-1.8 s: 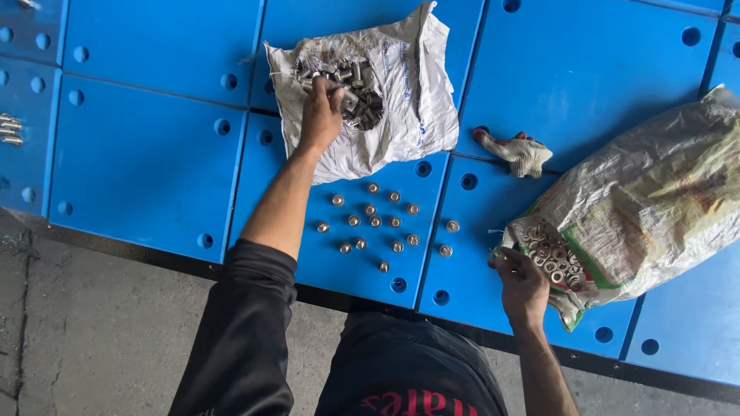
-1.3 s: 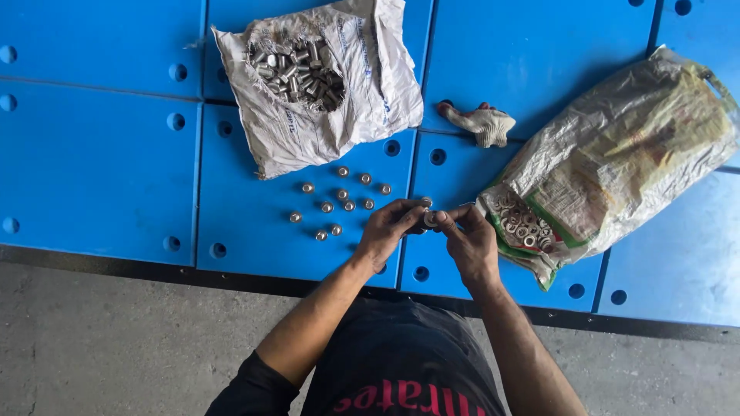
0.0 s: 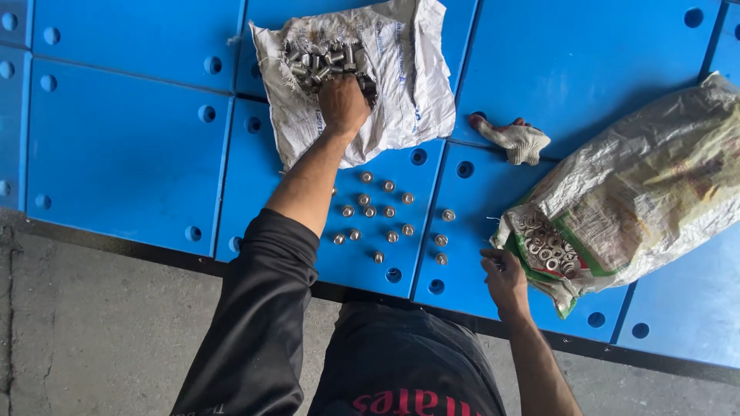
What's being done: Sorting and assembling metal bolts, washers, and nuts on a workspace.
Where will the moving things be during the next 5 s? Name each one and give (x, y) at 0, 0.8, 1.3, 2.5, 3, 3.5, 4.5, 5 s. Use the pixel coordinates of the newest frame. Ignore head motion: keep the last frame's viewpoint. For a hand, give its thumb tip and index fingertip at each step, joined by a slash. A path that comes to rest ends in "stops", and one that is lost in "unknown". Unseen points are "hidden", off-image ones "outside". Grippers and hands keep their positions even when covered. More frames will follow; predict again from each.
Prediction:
steel hex bolt: hidden (399, 198) (434, 258) (363, 268) (356, 252) (354, 265) stops
steel washer: (497, 261) (443, 262) (443, 258) (363, 270) (356, 252) (354, 265) stops
left hand: (360, 99)/(352, 89) (399, 207)/(406, 191) (433, 265)/(441, 256) (368, 277)/(366, 266) (360, 259)/(354, 249) (341, 101)/(329, 85) (326, 73)/(321, 68) (354, 165)/(370, 162)
right hand: (482, 260)/(483, 252) (449, 261)/(447, 243) (452, 263)/(451, 262) (502, 251)/(509, 243) (539, 215)/(560, 226) (549, 216)/(589, 216) (570, 232)/(569, 227) (576, 240)/(568, 235)

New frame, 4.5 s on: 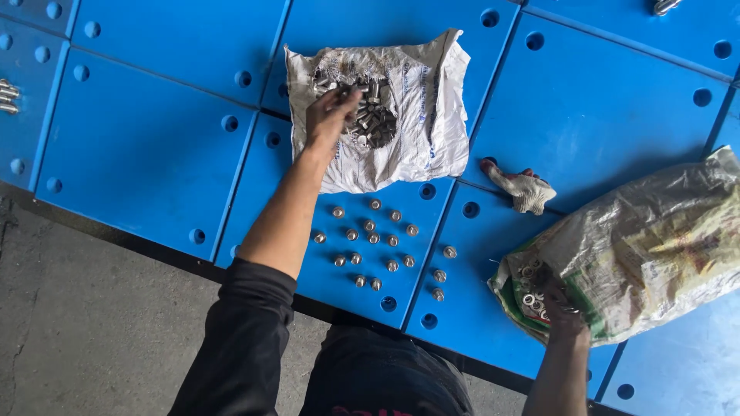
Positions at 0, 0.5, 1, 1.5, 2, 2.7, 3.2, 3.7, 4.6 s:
steel hex bolt: hidden (378, 205) (457, 310) (483, 326) (457, 331) (303, 308) (230, 155) (205, 56) (179, 56)
steel hex bolt: hidden (371, 214) (437, 304) (431, 301) (423, 298) hidden hidden hidden (321, 274)
handful of steel washers: hidden hidden hidden (487, 311) (471, 313) (382, 308) (357, 283) (339, 278) (332, 292)
left hand: (358, 99)/(354, 93) (373, 189)/(388, 187) (447, 283)/(456, 289) (480, 311)/(474, 301) (450, 311)/(448, 293) (354, 296)/(360, 289) (260, 143)/(266, 152) (235, 59)/(226, 54) (309, 271)/(327, 265)
right hand: (574, 280)/(573, 275) (580, 290)/(572, 283) (561, 283)/(555, 282) (500, 297)/(487, 299) (470, 294)/(460, 296) (382, 286)/(378, 289) (360, 267)/(355, 274) (342, 257)/(334, 268) (327, 277)/(333, 265)

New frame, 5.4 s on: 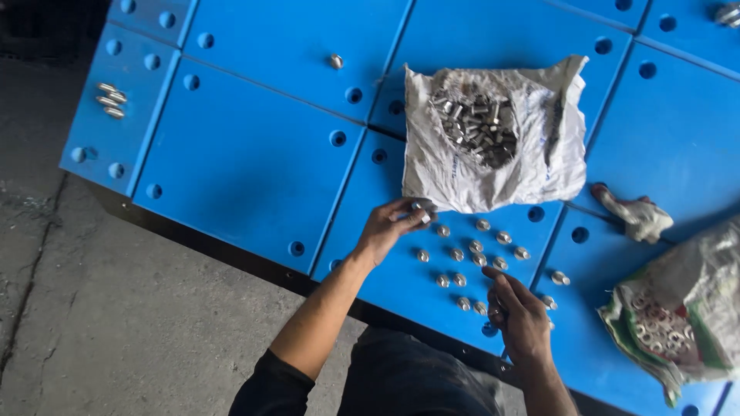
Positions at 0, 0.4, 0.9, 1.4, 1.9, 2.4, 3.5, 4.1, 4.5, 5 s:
steel hex bolt: (421, 213) (302, 70) (306, 75) stops
steel hex bolt: hidden hidden hidden hidden hidden (448, 184) (492, 317) (492, 329) (378, 165) (315, 91)
steel hex bolt: hidden hidden hidden hidden hidden (434, 192) (464, 324) hidden hidden hidden
handful of steel washers: (496, 298) (485, 288) (465, 286) (493, 293) (509, 300) (502, 307) (509, 324) (500, 328) (500, 317) (487, 316)
left hand: (420, 211)/(424, 200) (311, 72)/(303, 65) (399, 116)/(394, 110) (427, 121)/(424, 119) (420, 114)/(421, 105) (431, 175)/(442, 175) (476, 287)/(478, 297) (476, 324)/(485, 306) (386, 165)/(377, 159) (323, 94)/(311, 92)
right hand: (502, 281)/(487, 273) (487, 269)/(477, 275) (471, 273)/(461, 278) (492, 276)/(482, 279) (513, 286)/(499, 285) (498, 293)/(487, 292) (488, 317)/(494, 310) (480, 319)/(483, 314) (486, 305)/(484, 308) (498, 293)/(480, 303)

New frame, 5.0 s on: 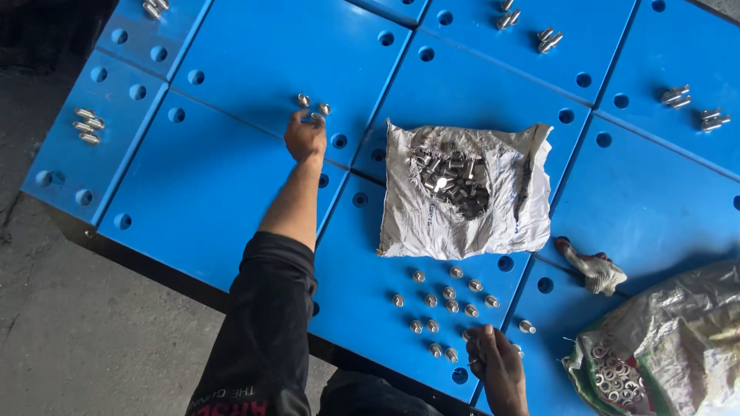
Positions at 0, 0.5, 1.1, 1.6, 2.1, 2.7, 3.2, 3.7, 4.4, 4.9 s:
steel hex bolt: hidden (410, 284) (446, 335) (455, 339) (451, 328) (298, 115) (295, 124) stops
steel hex bolt: hidden hidden hidden hidden hidden hidden hidden (441, 191) (471, 361) (453, 323)
handful of steel washers: (475, 348) (460, 340) (479, 362) (481, 361) (479, 356) (471, 348) (465, 342) (496, 352) (493, 384) (491, 382)
left hand: (321, 118)/(308, 115) (407, 288)/(410, 274) (454, 341)/(458, 324) (457, 347)/(459, 328) (448, 341)/(454, 321) (304, 115)/(297, 110) (409, 182)/(404, 179) (441, 198)/(439, 188) (463, 368)/(471, 344) (459, 337)/(458, 320)
right hand: (487, 326)/(468, 335) (460, 328)/(452, 328) (476, 343)/(468, 350) (474, 340)/(471, 351) (483, 330)/(472, 338) (479, 324)/(461, 335) (464, 337)/(458, 330) (494, 338)/(486, 342) (499, 358)/(485, 363) (500, 368)/(482, 354)

